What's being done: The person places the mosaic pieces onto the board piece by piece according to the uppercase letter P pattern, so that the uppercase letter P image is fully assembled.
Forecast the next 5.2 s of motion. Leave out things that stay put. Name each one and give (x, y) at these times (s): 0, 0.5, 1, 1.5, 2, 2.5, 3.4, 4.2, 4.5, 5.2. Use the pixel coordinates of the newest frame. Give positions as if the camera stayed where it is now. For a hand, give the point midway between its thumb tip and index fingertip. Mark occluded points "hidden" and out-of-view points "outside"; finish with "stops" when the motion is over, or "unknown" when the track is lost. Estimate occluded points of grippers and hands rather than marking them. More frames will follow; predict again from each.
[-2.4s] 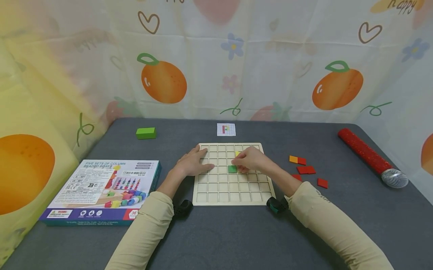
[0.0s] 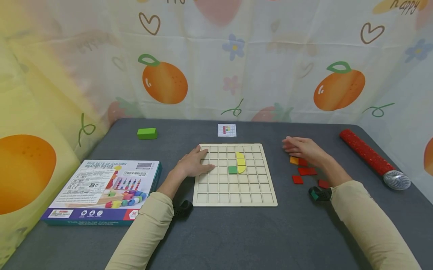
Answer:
orange square tile: (294, 160) (294, 160) (294, 160) (294, 159) (292, 156) (277, 154) (253, 152) (237, 148) (235, 148) (236, 153)
right hand: (280, 139) (282, 151) (285, 156) (285, 156) (284, 155) (272, 152) (249, 149) (234, 145) (233, 146) (232, 151)

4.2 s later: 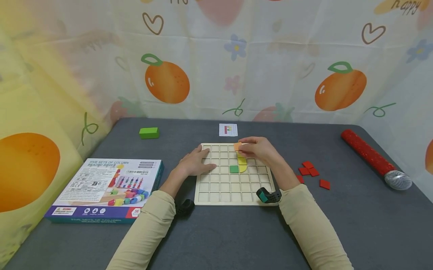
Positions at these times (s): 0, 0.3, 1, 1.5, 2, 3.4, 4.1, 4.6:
orange square tile: (238, 147) (236, 147) (238, 153) (236, 154) stops
right hand: (236, 145) (235, 146) (234, 150) (234, 149) (235, 147) (244, 140) (270, 148) (278, 160)

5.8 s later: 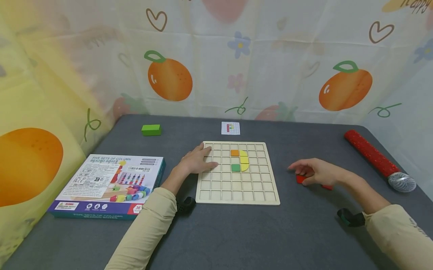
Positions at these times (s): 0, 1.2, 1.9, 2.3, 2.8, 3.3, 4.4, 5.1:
red square tile: (300, 179) (294, 175) (288, 163) (277, 157) (259, 152) (247, 150) (229, 148) (229, 151)
right hand: (290, 176) (284, 170) (282, 164) (272, 155) (255, 150) (243, 148) (225, 147) (225, 148)

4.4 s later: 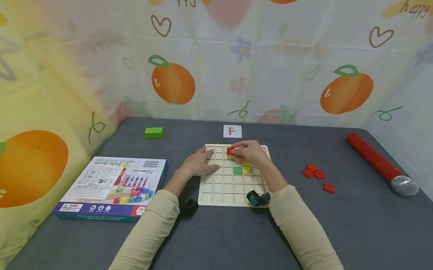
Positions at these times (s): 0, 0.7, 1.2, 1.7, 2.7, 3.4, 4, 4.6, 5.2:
right hand: (227, 149) (227, 151) (226, 151) (227, 150) (228, 142) (246, 137) (276, 144) (298, 153) (310, 168)

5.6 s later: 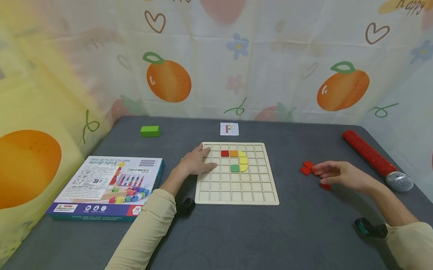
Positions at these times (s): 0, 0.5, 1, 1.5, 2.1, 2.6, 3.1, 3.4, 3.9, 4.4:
red square tile: (325, 186) (325, 183) (326, 183) (327, 184) (305, 180) (286, 175) (270, 169) (262, 167) (251, 163) (239, 158)
right hand: (313, 174) (317, 181) (317, 180) (317, 184) (300, 175) (282, 171) (265, 166) (257, 163) (246, 159) (235, 156)

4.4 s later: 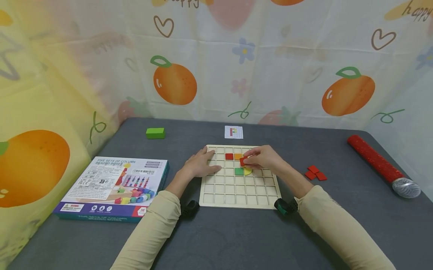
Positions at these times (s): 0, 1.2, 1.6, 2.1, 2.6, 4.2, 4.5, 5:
red square tile: (244, 161) (233, 163) (232, 163) stops
right hand: (239, 159) (227, 160) (228, 159) (227, 160) (227, 159) (266, 151) (277, 150) (293, 151)

